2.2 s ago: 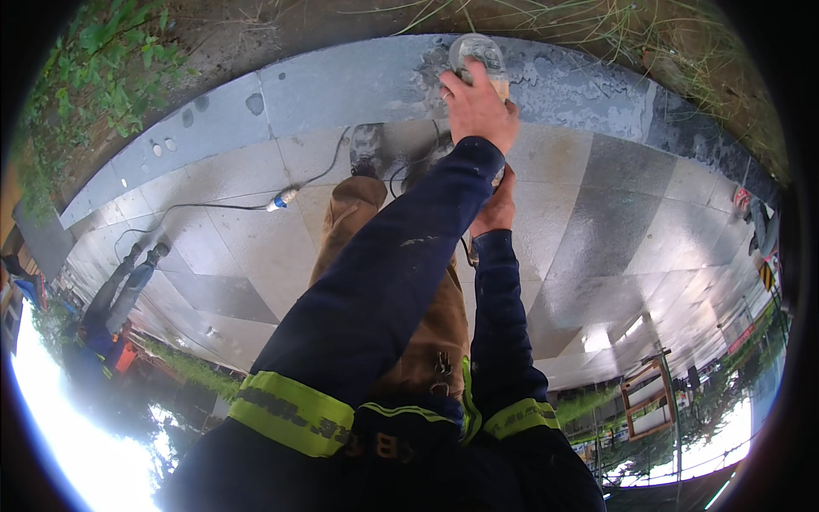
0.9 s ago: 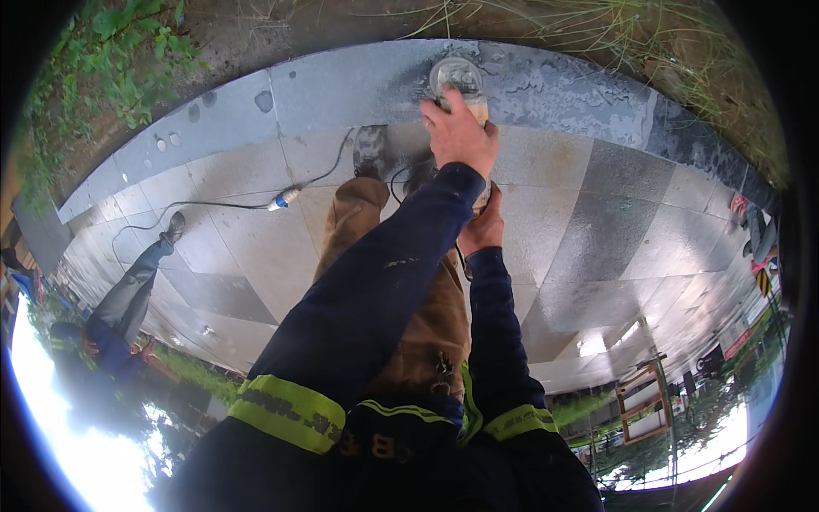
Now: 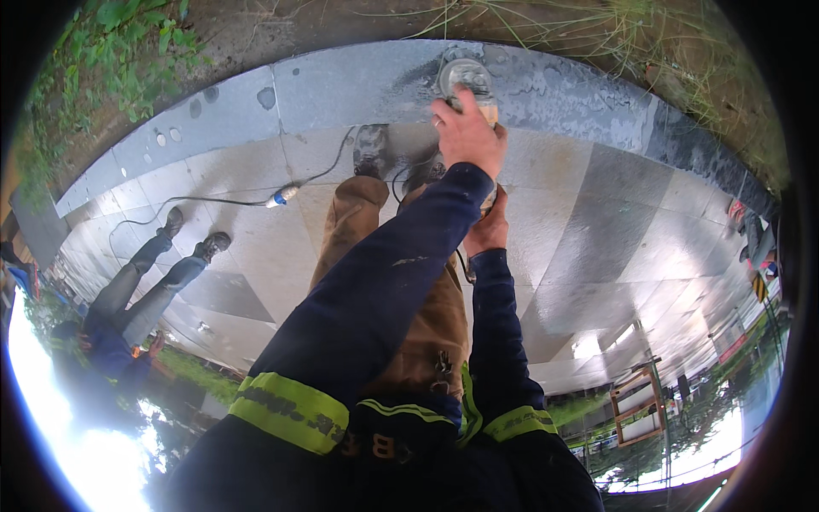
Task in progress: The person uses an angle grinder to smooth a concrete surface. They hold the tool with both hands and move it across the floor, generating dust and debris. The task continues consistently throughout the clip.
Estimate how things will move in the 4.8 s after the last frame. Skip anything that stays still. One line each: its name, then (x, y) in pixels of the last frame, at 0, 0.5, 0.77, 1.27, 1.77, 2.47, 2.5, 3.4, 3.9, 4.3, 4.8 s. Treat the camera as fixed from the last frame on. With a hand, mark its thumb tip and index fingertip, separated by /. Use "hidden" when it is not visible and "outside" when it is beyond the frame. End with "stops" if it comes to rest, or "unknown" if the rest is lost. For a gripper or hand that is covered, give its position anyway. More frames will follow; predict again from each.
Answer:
corded angle grinder: (482, 111) (483, 98) (483, 104) (483, 95) (465, 110) (470, 119) (467, 119) (466, 114) (455, 111) (452, 115) (454, 127)
left hand: (491, 125)/(454, 88) (490, 116)/(452, 77) (490, 120)/(451, 79) (490, 115)/(453, 77) (476, 127)/(437, 91) (480, 140)/(441, 101) (478, 138)/(438, 98) (475, 130)/(434, 94) (468, 128)/(425, 93) (465, 130)/(424, 98) (473, 134)/(433, 105)
right hand: (450, 201)/(493, 179) (448, 191)/(492, 169) (449, 194)/(492, 173) (451, 190)/(493, 169) (438, 206)/(481, 181) (439, 213)/(483, 190) (437, 213)/(481, 188) (438, 206)/(480, 181) (433, 205)/(473, 180) (432, 210)/(470, 184) (434, 222)/(473, 196)

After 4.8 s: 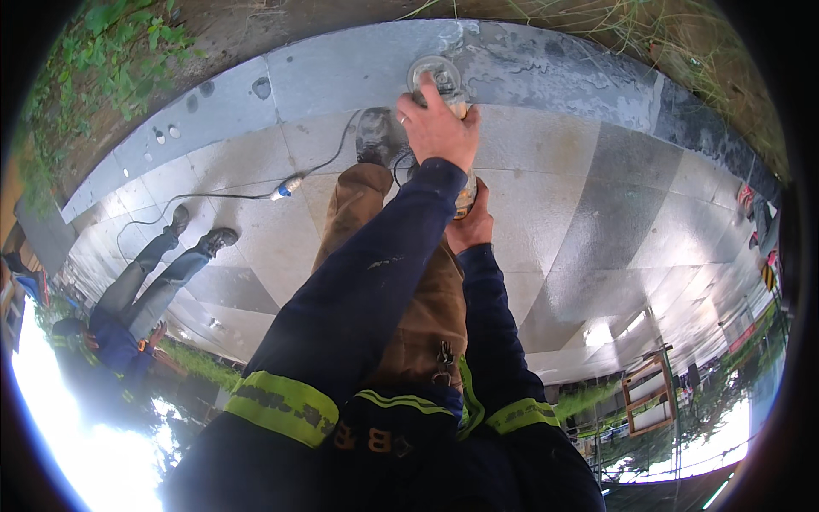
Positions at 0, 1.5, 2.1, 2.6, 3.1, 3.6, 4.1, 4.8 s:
corded angle grinder: (453, 108) (468, 99) (467, 90) (473, 87) (479, 73) (465, 106) (449, 115) (442, 116)
left hand: (474, 114)/(430, 85) (483, 102)/(451, 62) (489, 95)/(458, 54) (490, 87)/(459, 47) (494, 78)/(463, 36) (479, 112)/(448, 71) (466, 118)/(433, 77) (460, 120)/(430, 79)
right hand: (437, 206)/(477, 178) (453, 199)/(486, 167) (450, 192)/(488, 161) (450, 187)/(489, 155) (452, 180)/(489, 148) (443, 206)/(482, 177) (439, 215)/(470, 181) (429, 215)/(462, 183)

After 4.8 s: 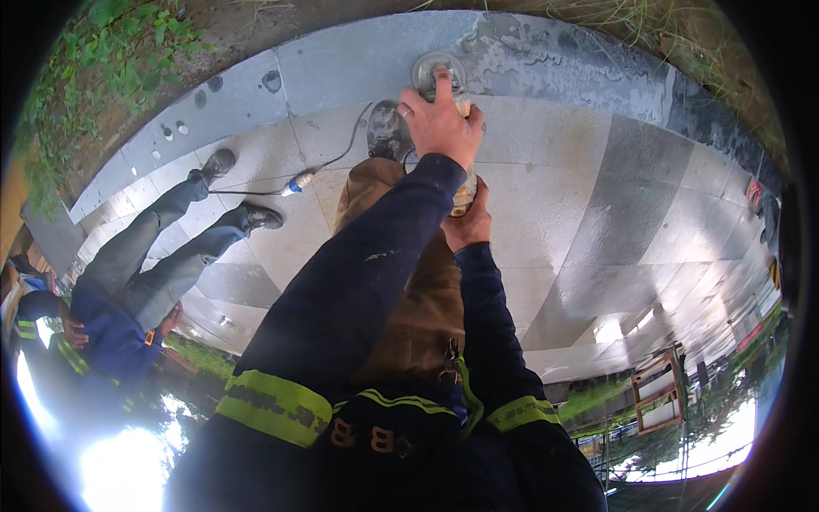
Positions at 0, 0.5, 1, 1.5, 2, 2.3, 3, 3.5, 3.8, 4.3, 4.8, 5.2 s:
corded angle grinder: (457, 108) (459, 122) (466, 123) (464, 122) (461, 126) (464, 123) (479, 142) (482, 139) (449, 144) (469, 145) (490, 145) (493, 142)
left hand: (475, 111)/(444, 70) (473, 126)/(440, 86) (479, 127)/(447, 85) (478, 129)/(448, 88) (476, 132)/(446, 90) (479, 131)/(449, 89) (492, 150)/(467, 108) (494, 148)/(474, 106) (464, 150)/(438, 111) (484, 153)/(460, 113) (500, 150)/(481, 110) (503, 151)/(485, 110)
right hand: (444, 208)/(477, 176) (440, 215)/(477, 184) (443, 214)/(480, 186) (439, 217)/(477, 191) (438, 217)/(478, 191) (442, 217)/(479, 192) (445, 226)/(485, 204) (440, 222)/(482, 201) (427, 227)/(463, 202) (442, 226)/(478, 205) (448, 223)/(489, 203) (450, 222)/(491, 203)

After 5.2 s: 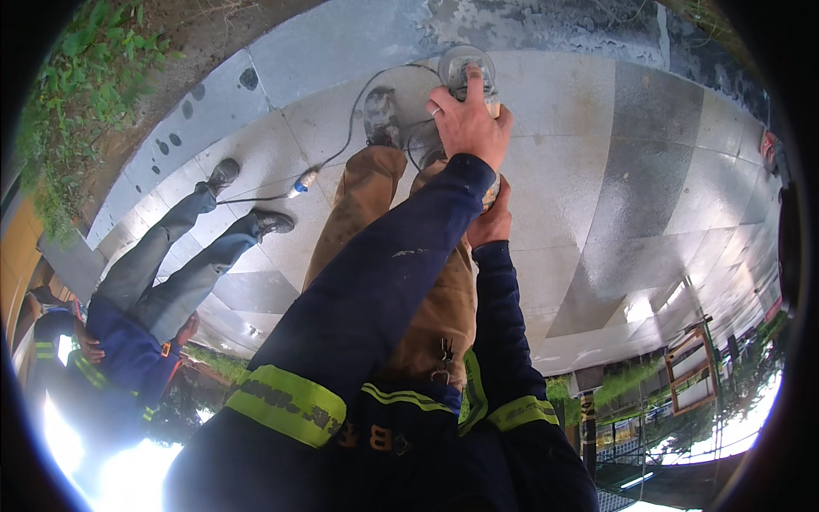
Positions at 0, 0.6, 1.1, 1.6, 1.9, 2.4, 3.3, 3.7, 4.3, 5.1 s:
corded angle grinder: (485, 106) (496, 107) (528, 104) (463, 104) (488, 103) (555, 105) (555, 103) (487, 109) (472, 106) (482, 106)
left hand: (497, 113)/(469, 71) (509, 110)/(481, 67) (542, 109)/(518, 64) (482, 105)/(443, 68) (507, 105)/(474, 65) (566, 112)/(544, 66) (566, 111)/(543, 64) (504, 114)/(474, 72) (491, 108)/(458, 66) (501, 107)/(469, 66)
right hand: (452, 199)/(495, 174) (461, 194)/(503, 172) (488, 191)/(529, 170) (457, 199)/(489, 168) (475, 199)/(509, 168) (511, 193)/(552, 172) (513, 188)/(553, 170) (464, 204)/(503, 176) (454, 199)/(492, 170) (461, 200)/(500, 171)

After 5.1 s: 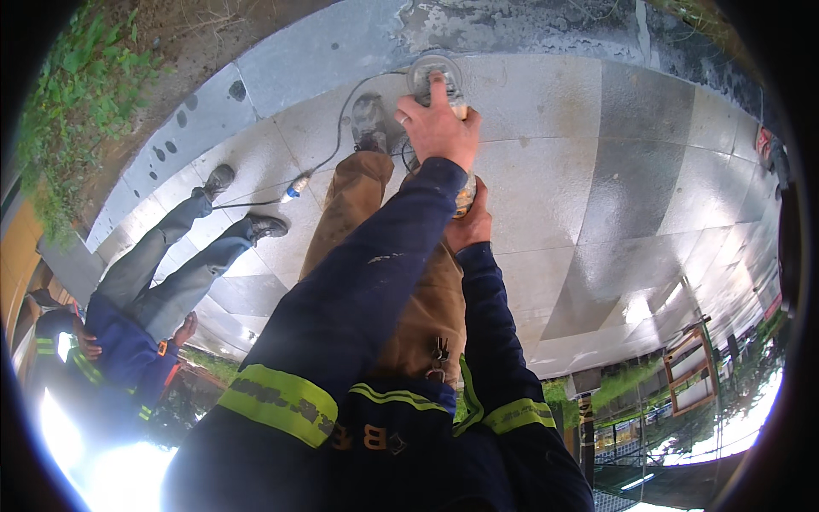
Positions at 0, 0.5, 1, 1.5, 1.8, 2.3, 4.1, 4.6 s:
corded angle grinder: (454, 111) (441, 113) (431, 118) (425, 120) (422, 122) (441, 109) (476, 114) (499, 103)
left hand: (472, 111)/(439, 72) (455, 114)/(417, 80) (451, 118)/(412, 84) (439, 123)/(403, 88) (435, 124)/(399, 89) (458, 111)/(423, 74) (494, 113)/(461, 71) (507, 107)/(481, 65)
right hand: (436, 203)/(475, 174) (435, 209)/(468, 175) (430, 211)/(462, 178) (415, 212)/(453, 183) (413, 213)/(448, 183) (429, 203)/(464, 173) (457, 204)/(494, 176) (460, 194)/(502, 171)

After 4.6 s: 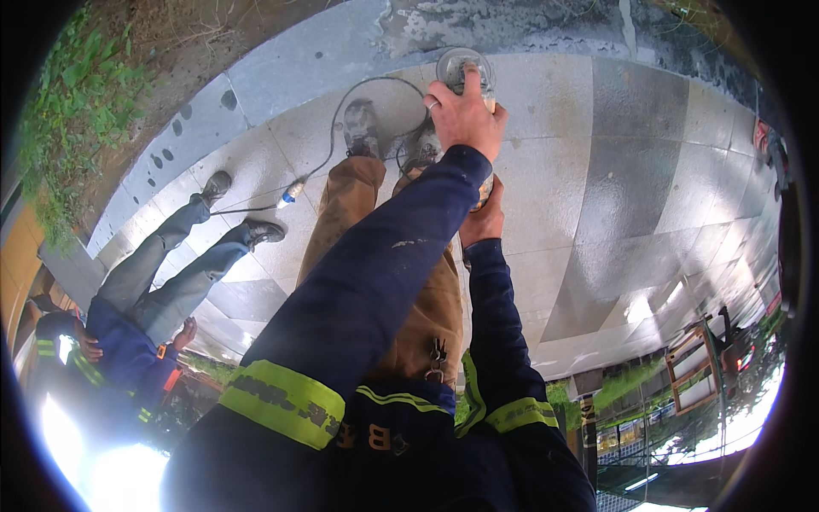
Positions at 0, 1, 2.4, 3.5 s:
corded angle grinder: (482, 105) (488, 107) (435, 109) (422, 110)
left hand: (491, 109)/(462, 67) (499, 114)/(472, 72) (451, 109)/(413, 74) (436, 110)/(399, 74)
right hand: (447, 196)/(488, 172) (449, 199)/(492, 176) (420, 205)/(462, 174) (408, 203)/(448, 172)

